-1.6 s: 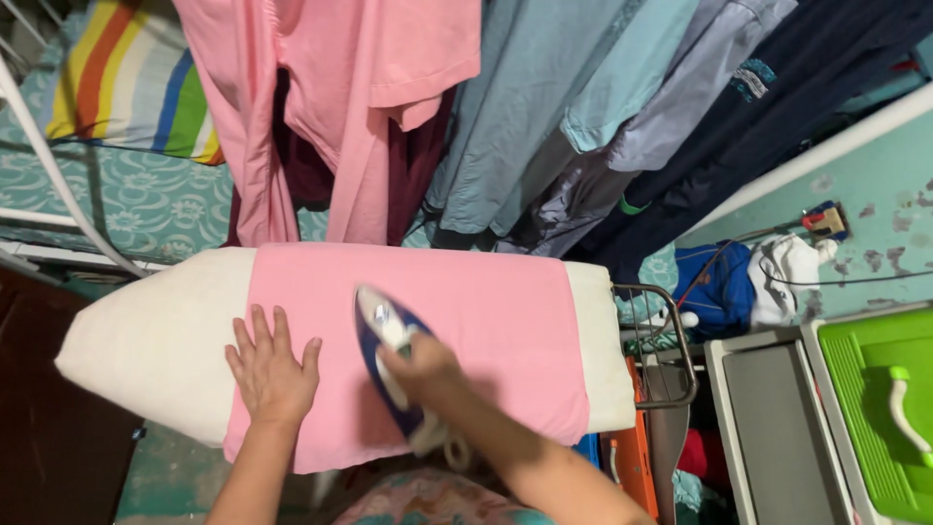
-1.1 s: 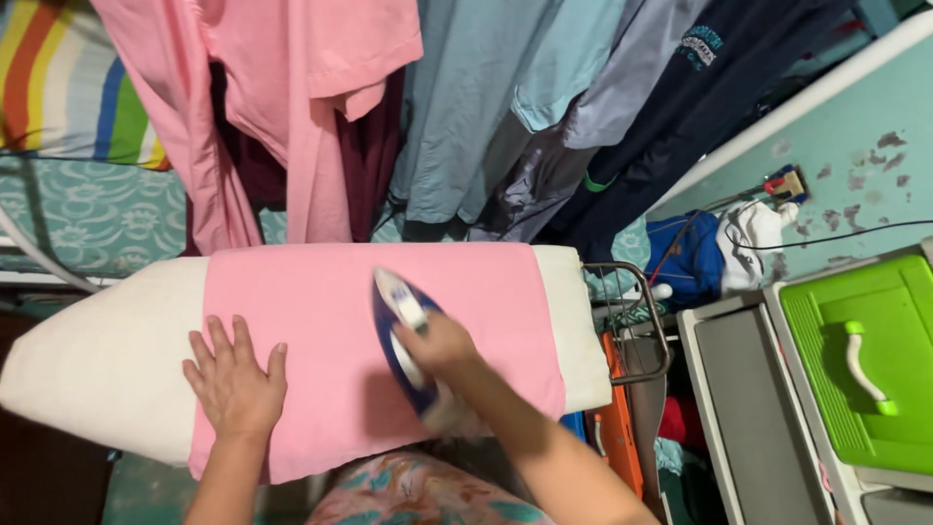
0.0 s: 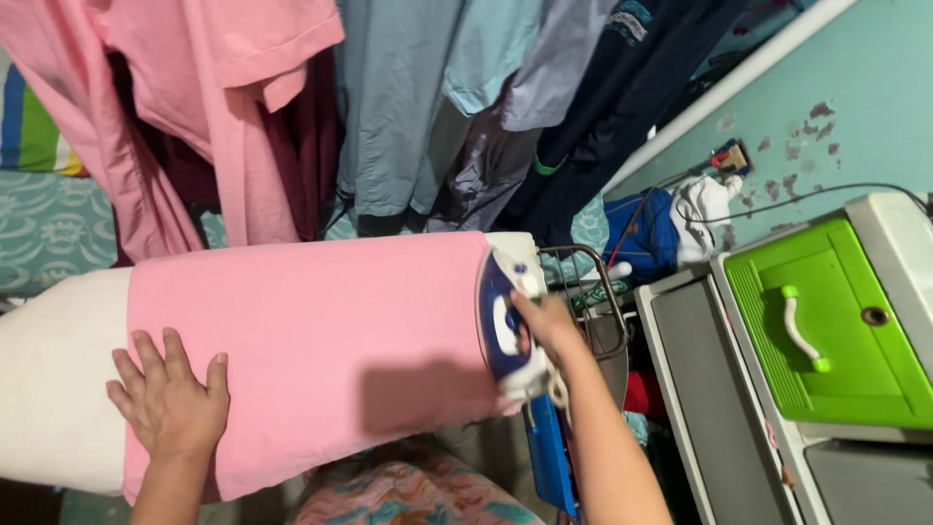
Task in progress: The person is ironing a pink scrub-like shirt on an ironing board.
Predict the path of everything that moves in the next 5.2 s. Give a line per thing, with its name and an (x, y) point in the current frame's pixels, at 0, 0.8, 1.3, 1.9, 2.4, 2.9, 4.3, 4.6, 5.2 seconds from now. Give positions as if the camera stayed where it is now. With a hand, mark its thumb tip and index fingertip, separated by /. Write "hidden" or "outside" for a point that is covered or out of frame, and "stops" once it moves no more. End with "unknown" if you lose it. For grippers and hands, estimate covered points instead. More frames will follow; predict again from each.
blue and white steam iron: (512, 324) (595, 320) (594, 319) (594, 319) (594, 319) (590, 327) (473, 309) (454, 276) (386, 300)
pink scrub shirt with gray trim: (313, 357) (313, 357) (331, 338) (337, 320) stops
left hand: (221, 358)/(164, 331) (192, 365)/(145, 347) (164, 326)/(182, 318) (191, 269)/(121, 244) (208, 349)/(153, 324) (189, 364)/(141, 343) (197, 361)/(143, 341) stops
right hand: (513, 294)/(515, 311) (608, 273)/(602, 309) (500, 280)/(506, 288) (468, 256)/(478, 251) (515, 298)/(535, 273) (591, 303)/(600, 318) (485, 276)/(499, 296) (463, 232)/(468, 259) (389, 262)/(403, 286)

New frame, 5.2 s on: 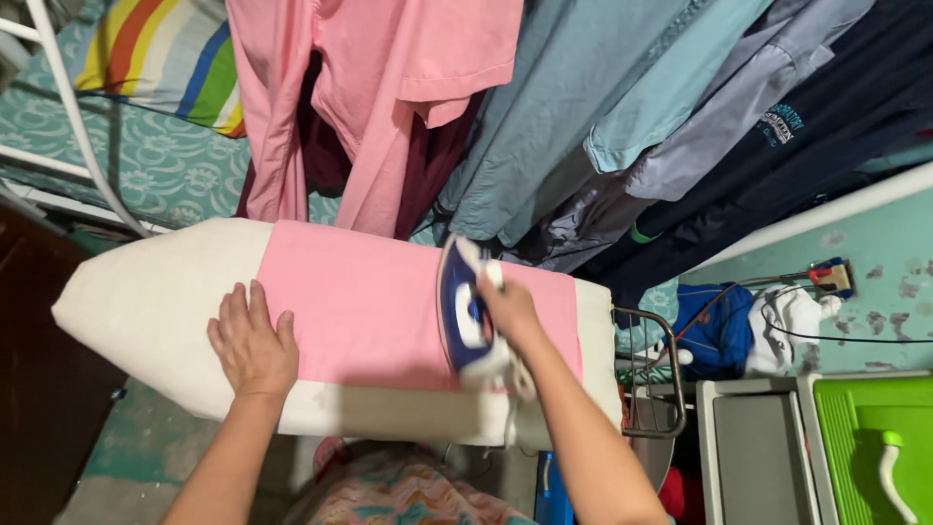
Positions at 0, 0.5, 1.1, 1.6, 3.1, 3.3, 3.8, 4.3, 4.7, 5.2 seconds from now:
blue and white steam iron: (471, 311) (436, 394) (406, 305) (345, 290) (323, 365) (437, 345) (583, 356) (366, 337) (347, 310) (596, 326)
pink scrub shirt with gray trim: (408, 312) (408, 312) (408, 312) (408, 312) (408, 312) (408, 312) (408, 312) (418, 290) (450, 315) (450, 315)
left hand: (290, 316)/(255, 285) (263, 283)/(228, 258) (273, 271)/(255, 263) (278, 276)/(260, 268) (221, 323)/(197, 313) (300, 327)/(271, 293) (278, 330)/(243, 299) (223, 349)/(210, 342) (258, 331)/(236, 310) (495, 385)/(497, 333)
right hand: (480, 275)/(482, 301) (428, 367)/(435, 378) (402, 270)/(408, 297) (330, 251)/(345, 275) (283, 376)/(318, 354) (423, 332)/(443, 331) (589, 334)/(588, 342) (344, 348)/(358, 329) (306, 302)/(331, 288) (598, 294)/(606, 317)

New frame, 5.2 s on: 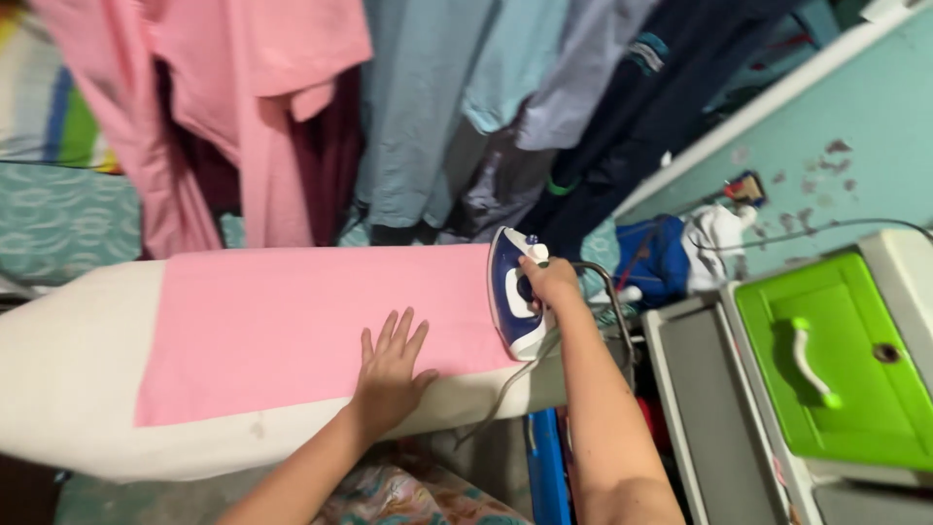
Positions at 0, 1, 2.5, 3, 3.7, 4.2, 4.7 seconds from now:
blue and white steam iron: (518, 293) (589, 330) (604, 332) stops
pink scrub shirt with gray trim: (328, 328) (332, 325) (368, 76) (346, 87) (331, 364) (350, 356) (351, 356)
left hand: (434, 376)/(424, 324) (476, 347)/(472, 323) (151, 329)/(158, 334) (217, 501)/(221, 503) (193, 497)/(185, 511) (190, 260)/(192, 269) (186, 406)/(185, 416)
right hand: (521, 260)/(535, 280) (599, 283)/(596, 318) unknown

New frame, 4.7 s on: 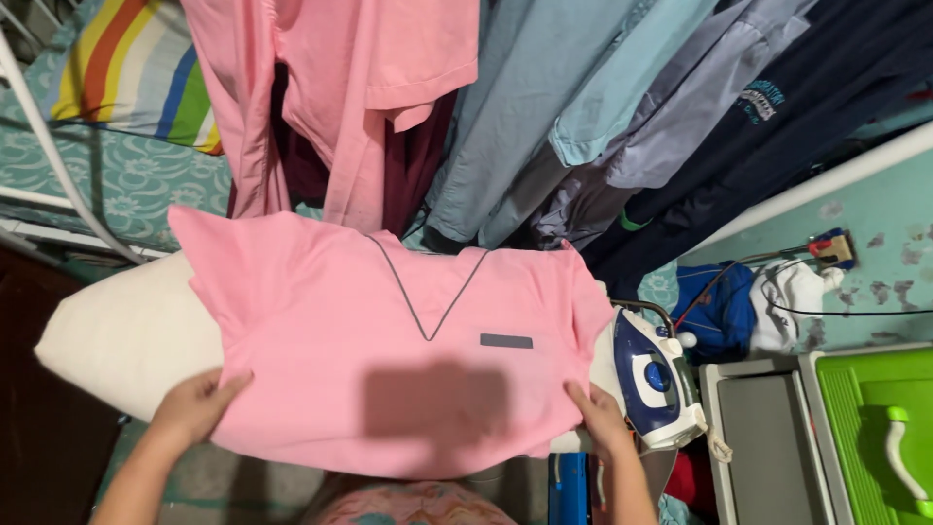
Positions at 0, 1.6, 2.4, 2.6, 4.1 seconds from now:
blue and white steam iron: (655, 379) (655, 379) (655, 379) (655, 379) (508, 325)
pink scrub shirt with gray trim: (401, 357) (386, 360) (372, 355) stops
left hand: (244, 376)/(240, 384) (200, 394)/(190, 413) unknown
right hand: (567, 387)/(562, 387) (586, 358)/(633, 351) (525, 352)/(527, 326) (579, 343)/(584, 328) (534, 283)/(520, 303)

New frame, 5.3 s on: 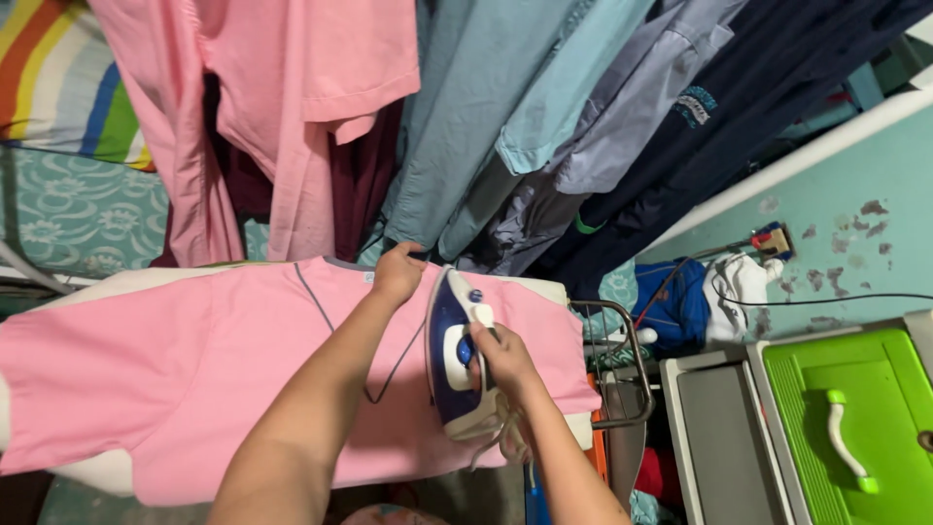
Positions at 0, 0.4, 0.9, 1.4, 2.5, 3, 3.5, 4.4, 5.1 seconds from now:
blue and white steam iron: (464, 354) (442, 310) (430, 331) (427, 337) (383, 349) (380, 349) (360, 297) (331, 307) (316, 310)
pink scrub shirt with gray trim: (350, 376) (344, 378) (344, 378) (344, 378) (328, 377) (324, 372) (334, 371) (327, 376) (342, 388)
left hand: (412, 263)/(415, 242) (324, 271)/(322, 242) (317, 294)/(306, 266) (311, 288)/(305, 262) (283, 262)/(289, 249) (310, 255)/(314, 253) (244, 268)/(237, 263) (244, 273)/(234, 261) (223, 284)/(216, 276)
right hand: (476, 320)/(468, 334) (449, 266)/(442, 289) (431, 290)/(427, 316) (425, 299)/(424, 321) (363, 323)/(368, 337) (368, 317)/(375, 332) (344, 253)/(349, 275) (306, 262)/(312, 283) (290, 274)/(301, 296)

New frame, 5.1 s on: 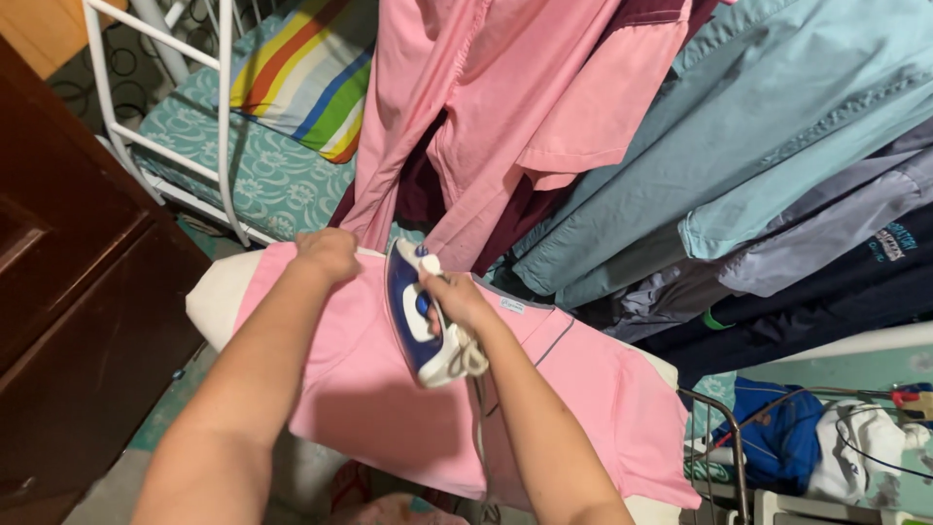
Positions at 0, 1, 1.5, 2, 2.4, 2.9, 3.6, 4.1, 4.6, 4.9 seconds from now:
blue and white steam iron: (426, 314) (412, 358) (408, 426) (364, 411) (404, 353) (483, 421) (574, 396) (654, 487) (716, 499) (695, 482)
pink scrub shirt with gray trim: (423, 391) (465, 381) (443, 365) (443, 369) (432, 382) stops
left hand: (357, 264)/(352, 255) (268, 297)/(252, 291) (258, 295)/(245, 287) (248, 286)/(247, 280) (325, 327)/(308, 289) (375, 344)/(353, 301) (379, 348)/(354, 304) stops
right hand: (421, 276)/(420, 297) (407, 328)/(409, 347) (400, 420)/(414, 427) (345, 426)/(368, 408) (391, 330)/(405, 343) (478, 396)/(487, 397) (592, 365)/(577, 379) (685, 465)/(666, 468) (736, 477)/(725, 487) (723, 461)/(715, 471)

